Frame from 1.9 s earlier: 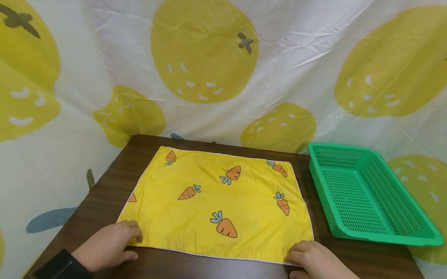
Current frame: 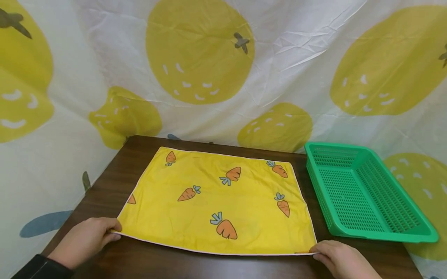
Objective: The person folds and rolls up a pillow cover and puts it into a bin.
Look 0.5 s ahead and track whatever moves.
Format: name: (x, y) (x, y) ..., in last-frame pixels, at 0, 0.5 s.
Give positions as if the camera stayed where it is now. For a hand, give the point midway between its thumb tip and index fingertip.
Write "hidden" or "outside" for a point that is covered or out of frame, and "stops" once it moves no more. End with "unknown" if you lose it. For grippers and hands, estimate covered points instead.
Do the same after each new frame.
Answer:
yellow carrot-print pillow cover: (219, 202) (220, 216)
left hand: (125, 228) (116, 240)
right hand: (302, 249) (311, 267)

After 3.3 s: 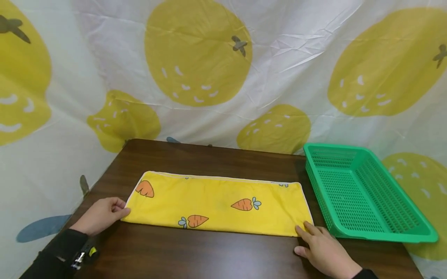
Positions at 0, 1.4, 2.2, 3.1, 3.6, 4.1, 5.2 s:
yellow carrot-print pillow cover: (221, 204) (217, 211) (215, 213) (216, 213) (215, 204) (213, 194) (202, 175)
left hand: (132, 205) (136, 184) (136, 217) (139, 226) (141, 216) (144, 212) (136, 183)
right hand: (286, 232) (294, 197) (282, 230) (283, 246) (281, 234) (278, 216) (258, 202)

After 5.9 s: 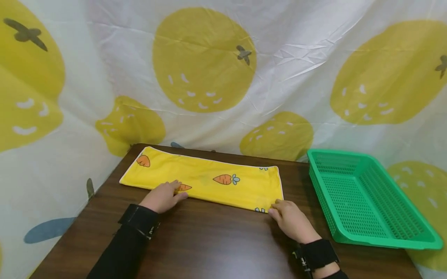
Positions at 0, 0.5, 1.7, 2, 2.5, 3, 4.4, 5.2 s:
yellow carrot-print pillow cover: (206, 181) (206, 181) (206, 183) (206, 183) (207, 186) (207, 188) (204, 191) (204, 191)
left hand: (183, 185) (188, 194) (184, 195) (184, 195) (184, 195) (183, 194) (178, 193) (178, 192)
right hand: (263, 204) (264, 209) (264, 219) (264, 220) (263, 225) (259, 230) (249, 245) (255, 219)

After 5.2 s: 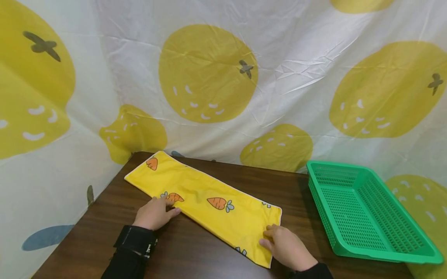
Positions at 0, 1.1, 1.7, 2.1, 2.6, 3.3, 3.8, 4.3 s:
yellow carrot-print pillow cover: (203, 200) (200, 203) (196, 205) stops
left hand: (178, 201) (174, 201) (168, 203) (185, 205) (224, 274) (231, 277) outside (219, 273)
right hand: (255, 230) (251, 246) (248, 256) (245, 260) (250, 257) (248, 259) (248, 259) (251, 253)

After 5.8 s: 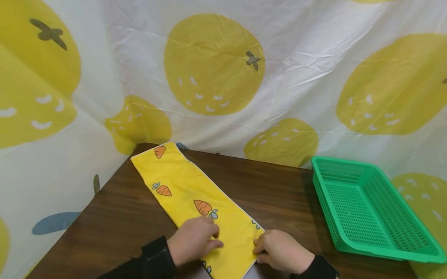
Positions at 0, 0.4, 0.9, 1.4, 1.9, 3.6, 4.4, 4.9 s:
left hand: (215, 235) (237, 273) (234, 262) (224, 267) (218, 267) (225, 270) (220, 264) (220, 266)
right hand: (250, 251) (253, 253) (244, 251) (252, 238) (250, 233) (250, 232) (247, 239) (247, 233)

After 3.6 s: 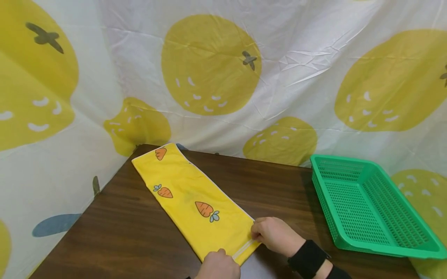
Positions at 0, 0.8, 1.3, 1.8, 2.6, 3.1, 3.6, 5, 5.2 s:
left hand: (225, 270) (220, 263) (220, 266) (225, 265) (219, 260) (218, 260) (219, 261) (223, 269) (224, 267)

